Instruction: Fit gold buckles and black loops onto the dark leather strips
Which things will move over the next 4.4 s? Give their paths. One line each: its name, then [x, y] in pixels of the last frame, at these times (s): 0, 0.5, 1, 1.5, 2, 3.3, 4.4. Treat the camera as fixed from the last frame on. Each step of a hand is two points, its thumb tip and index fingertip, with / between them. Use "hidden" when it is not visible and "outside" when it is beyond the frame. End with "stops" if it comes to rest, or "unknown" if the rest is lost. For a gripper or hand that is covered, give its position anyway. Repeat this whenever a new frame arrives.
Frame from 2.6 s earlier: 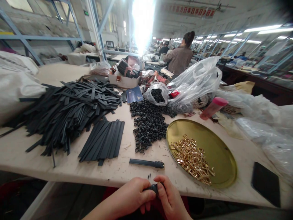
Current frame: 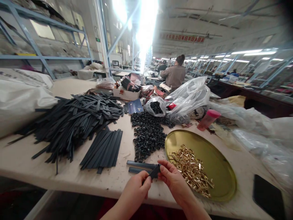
dark leather strip: [153, 174] [161, 194] [157, 171] [158, 169] [155, 176] [154, 188] [159, 199]
gold buckle: hidden hidden hidden hidden [173, 154] [157, 182] [153, 200]
left hand: [150, 178]/[150, 186] [160, 199]/[163, 204] [157, 173]/[155, 180] [158, 172]/[156, 179] [156, 179]/[154, 186] [158, 191]/[158, 193] [159, 205]/[152, 208]
right hand: [161, 167]/[160, 164] [165, 189]/[165, 188] [177, 156]/[177, 158] [180, 157]/[178, 159] [175, 155]/[175, 159] [157, 182]/[156, 183] [155, 208]/[155, 201]

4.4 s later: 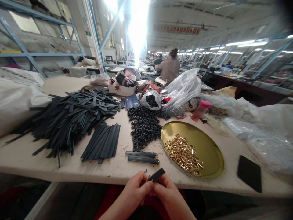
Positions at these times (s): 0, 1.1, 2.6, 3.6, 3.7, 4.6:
dark leather strip: [154, 178] [154, 176] [140, 158] [150, 167] [150, 168] [148, 165]
black loop: hidden hidden [155, 141] [155, 165] [155, 166] [151, 163]
left hand: [154, 182]/[149, 186] [153, 179]/[151, 187] [143, 157]/[143, 162] [151, 169]/[152, 174] [151, 170]/[153, 176] [147, 167]/[149, 173]
right hand: [151, 185]/[151, 180] [157, 174]/[155, 177] [155, 142]/[155, 145] [158, 161]/[159, 165] [158, 162]/[159, 164] [152, 160]/[153, 160]

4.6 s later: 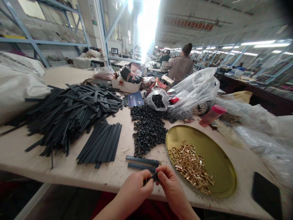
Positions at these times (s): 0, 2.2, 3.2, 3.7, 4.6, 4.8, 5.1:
dark leather strip: [152, 178] [152, 191] [162, 218] [157, 219] [157, 215] stops
gold buckle: hidden hidden [162, 211] [168, 210] [170, 215] outside [170, 219]
right hand: [157, 174]/[157, 173] [150, 174]/[148, 172] [160, 218]/[157, 219] [160, 210]/[159, 214] [162, 211]/[154, 205] [163, 217]/[155, 205] [162, 217]/[154, 206]

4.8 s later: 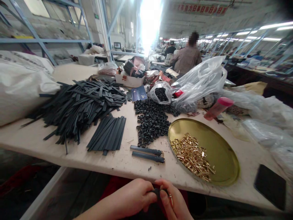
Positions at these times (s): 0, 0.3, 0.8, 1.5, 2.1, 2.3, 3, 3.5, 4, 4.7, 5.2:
dark leather strip: [156, 192] [158, 191] [156, 188] [145, 157] [143, 158] [138, 154] stops
dark leather strip: hidden hidden hidden hidden [112, 132] [126, 137] [144, 160] [148, 159] [153, 169] [155, 167] [158, 168]
gold buckle: [170, 198] [169, 197] [168, 192] [163, 177] [160, 167] [159, 165] [159, 165] [159, 165] [159, 165] hidden hidden
black loop: hidden hidden hidden hidden hidden hidden hidden [164, 136] [165, 154] [161, 162] [161, 164]
left hand: [155, 198]/[150, 212] [156, 198]/[156, 212] [155, 193]/[154, 204] [128, 140]/[127, 141] [112, 132]/[113, 133] [122, 143]/[123, 144] [145, 150]/[141, 153] [150, 152]/[148, 154] [155, 164]/[153, 166] [155, 169]/[152, 175] [157, 169]/[157, 173]
right hand: [162, 194]/[155, 185] [161, 194]/[155, 186] [160, 188]/[153, 181] [152, 162]/[155, 155] [160, 162]/[159, 157] [163, 160]/[164, 152] [160, 147]/[160, 150] [164, 136]/[168, 138] [166, 150]/[166, 150] [165, 162]/[164, 164] [164, 164]/[162, 163]

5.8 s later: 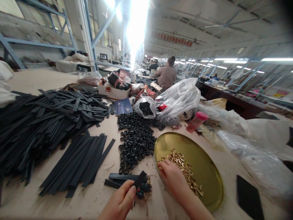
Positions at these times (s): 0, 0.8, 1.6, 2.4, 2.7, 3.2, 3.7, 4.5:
dark leather strip: [137, 183] [131, 204] [134, 219] [134, 212] [137, 217] outside [125, 194] outside
gold buckle: [160, 164] outside [140, 211] [133, 208] [134, 214] hidden hidden hidden
black loop: hidden hidden hidden hidden hidden hidden [151, 154] outside
left hand: [138, 188]/[140, 194] [133, 210]/[134, 216] outside [135, 216]/outside [137, 219]/outside outside [134, 187]/[132, 194] outside
right hand: [158, 172]/[154, 173] outside [146, 212]/[139, 199] [136, 212]/[135, 200] [140, 217]/[138, 213] outside [150, 156]/[151, 159] outside/[149, 213]

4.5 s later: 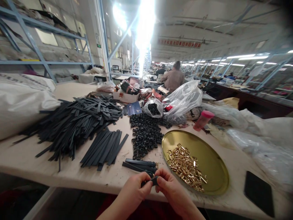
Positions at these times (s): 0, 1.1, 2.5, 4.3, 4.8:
dark leather strip: [151, 182] [145, 177] [150, 196] hidden hidden
gold buckle: hidden [144, 175] [161, 195] hidden hidden
black loop: [155, 180] [148, 176] hidden hidden hidden
left hand: [151, 183]/[152, 191] [144, 179]/[144, 175] [150, 198]/[154, 193] unknown
right hand: [158, 178]/[157, 177] [154, 169]/[149, 175] [153, 190]/[152, 195] unknown

